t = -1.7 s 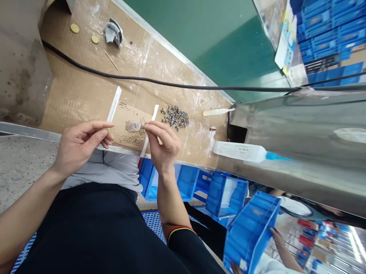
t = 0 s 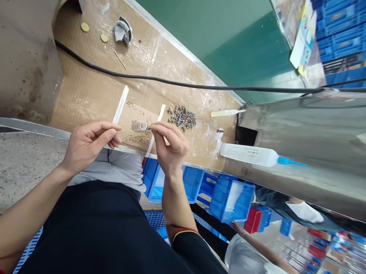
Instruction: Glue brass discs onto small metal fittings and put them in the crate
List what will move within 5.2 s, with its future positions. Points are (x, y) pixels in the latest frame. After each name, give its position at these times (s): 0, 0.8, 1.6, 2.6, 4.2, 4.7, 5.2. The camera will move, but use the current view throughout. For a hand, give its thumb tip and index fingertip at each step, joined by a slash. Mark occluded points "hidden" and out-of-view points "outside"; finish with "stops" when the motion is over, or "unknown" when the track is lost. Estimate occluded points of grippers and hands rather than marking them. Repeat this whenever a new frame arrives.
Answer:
small metal fitting: (149, 128) (135, 150) (132, 151) (132, 153) hidden hidden hidden
brass disc: hidden (125, 145) (128, 151) (131, 152) hidden hidden hidden
left hand: (117, 130)/(122, 130) (128, 149)/(132, 138) (127, 155)/(137, 145) (130, 153)/(136, 147) unknown
right hand: (156, 129)/(148, 128) (142, 152)/(139, 151) (139, 154)/(134, 152) (135, 163)/(134, 163) unknown

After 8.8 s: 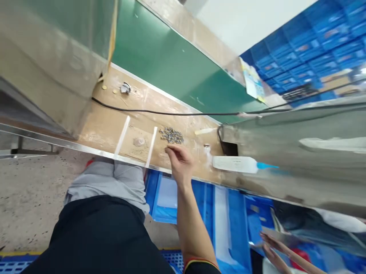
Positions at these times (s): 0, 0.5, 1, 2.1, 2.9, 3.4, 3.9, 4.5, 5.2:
small metal fitting: (166, 148) (149, 141) (147, 142) (148, 143) (136, 159) (135, 160) (135, 161) (135, 162) (141, 170)
brass disc: hidden hidden hidden (94, 173) (130, 159) (131, 161) hidden hidden (139, 166)
right hand: (168, 148)/(167, 147) (155, 142)/(150, 142) (152, 143)/(147, 143) (152, 143)/(148, 144) (141, 161)/(140, 158) (139, 162)/(138, 160) (138, 164)/(136, 161) (136, 169)/(136, 165) (141, 166)/(143, 164)

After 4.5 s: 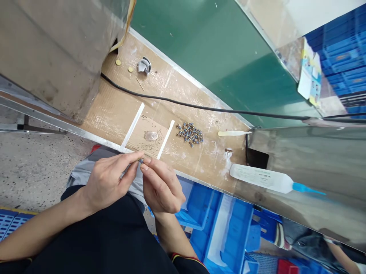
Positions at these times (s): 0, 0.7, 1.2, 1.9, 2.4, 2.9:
small metal fitting: (141, 161) (149, 172) (158, 170) hidden hidden hidden
brass disc: hidden (146, 167) (158, 169) hidden hidden hidden
left hand: (136, 162)/(144, 155) (139, 165)/(152, 158) (156, 168)/(159, 157) (166, 175)/(158, 158) (163, 173)/(154, 158) (155, 168)/(149, 155)
right hand: (142, 169)/(144, 167) (149, 166)/(151, 165) (160, 172)/(166, 170) (192, 174)/(190, 175) (184, 169)/(185, 171) (210, 185)/(201, 182)

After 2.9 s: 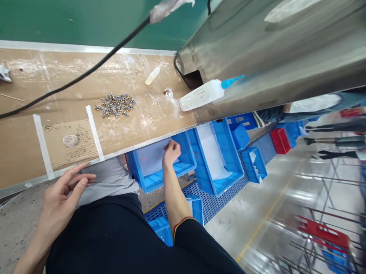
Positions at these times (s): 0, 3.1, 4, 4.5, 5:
small metal fitting: hidden (68, 148) (71, 147) (71, 146) (45, 188)
brass disc: hidden hidden outside (23, 213) (40, 194)
right hand: (173, 137)/(168, 140) (75, 148)/(67, 150) (77, 147)/(73, 149) (77, 144)/(71, 145) (58, 181)/(38, 189)

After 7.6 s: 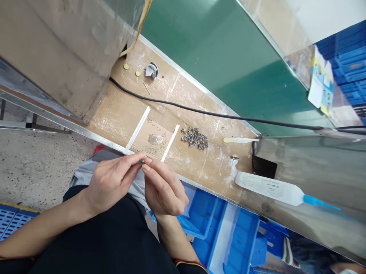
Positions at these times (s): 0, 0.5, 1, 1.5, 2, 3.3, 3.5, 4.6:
small metal fitting: (142, 161) (147, 171) (157, 171) (186, 181) hidden hidden hidden hidden
brass disc: hidden (146, 166) (157, 167) hidden hidden hidden hidden hidden
left hand: (137, 162)/(147, 156) (141, 164)/(152, 162) (151, 166)/(157, 160) (176, 188)/(169, 165) (170, 184)/(161, 162) (118, 162)/(114, 150) (56, 144)/(57, 133) unknown
right hand: (142, 169)/(145, 168) (151, 165)/(153, 163) (164, 169)/(163, 169) (191, 188)/(186, 183) (192, 177)/(191, 179) (207, 144)/(202, 142) (201, 148)/(197, 147) (195, 157)/(190, 152)

